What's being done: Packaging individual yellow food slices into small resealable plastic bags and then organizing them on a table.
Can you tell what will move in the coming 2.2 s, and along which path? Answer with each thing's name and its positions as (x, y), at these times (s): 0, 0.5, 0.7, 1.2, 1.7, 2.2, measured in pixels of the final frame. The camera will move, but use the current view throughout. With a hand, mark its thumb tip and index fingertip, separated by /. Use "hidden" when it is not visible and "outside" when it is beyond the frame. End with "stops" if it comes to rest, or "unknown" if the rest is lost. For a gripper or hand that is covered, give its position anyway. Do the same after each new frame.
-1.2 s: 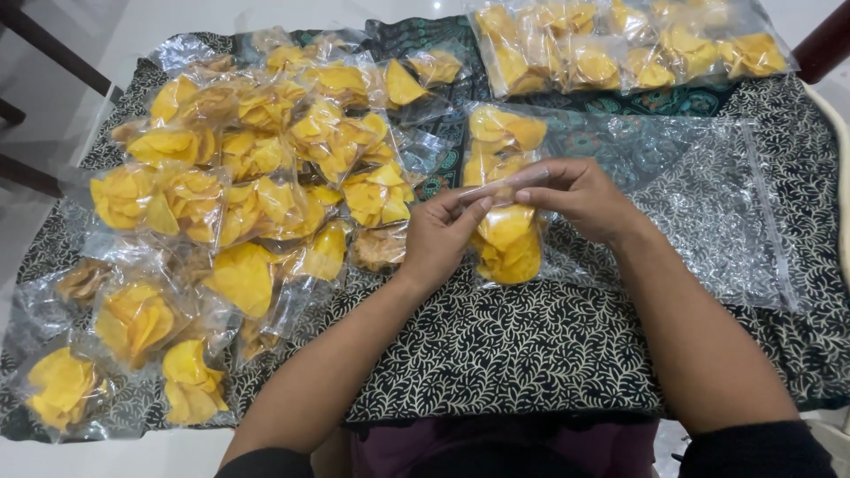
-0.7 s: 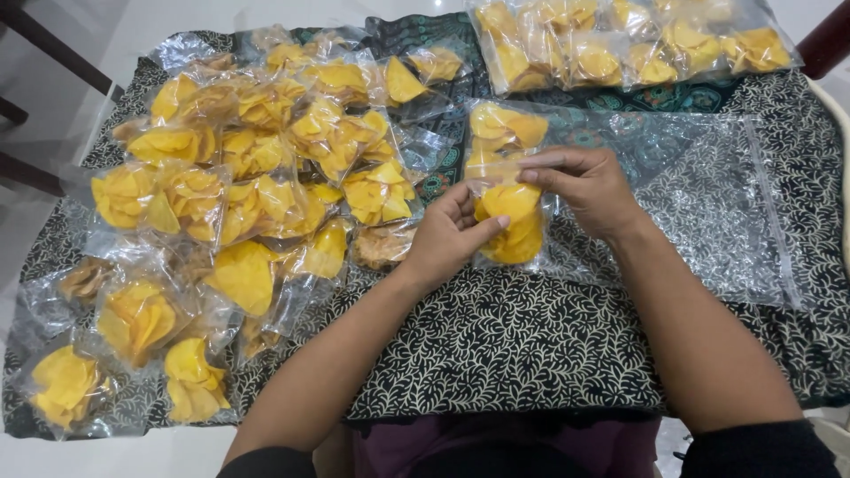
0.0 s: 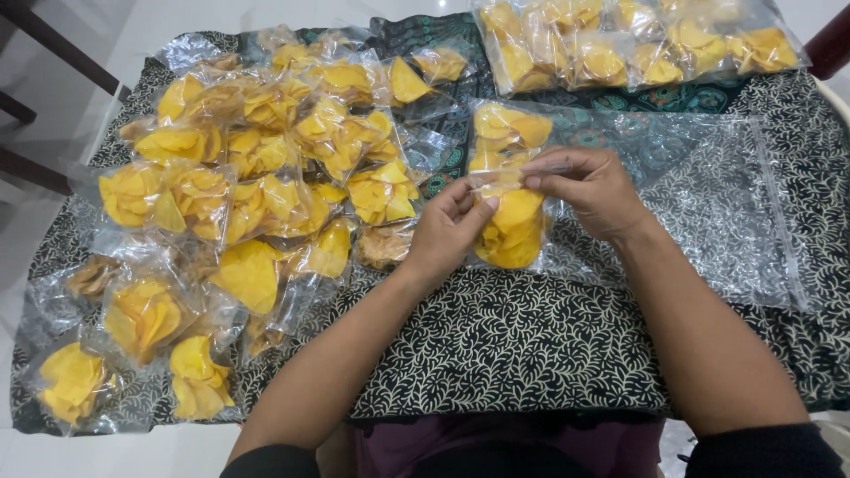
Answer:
left hand: (498, 200)/(498, 182) (484, 202)/(492, 185) (484, 202)/(495, 182) (505, 222)/(498, 172) (497, 211)/(491, 168) (494, 213)/(490, 168)
right hand: (528, 186)/(527, 166) (526, 195)/(520, 176) (525, 195)/(515, 180) (543, 173)/(536, 157) (548, 182)/(534, 174) (549, 217)/(528, 191)

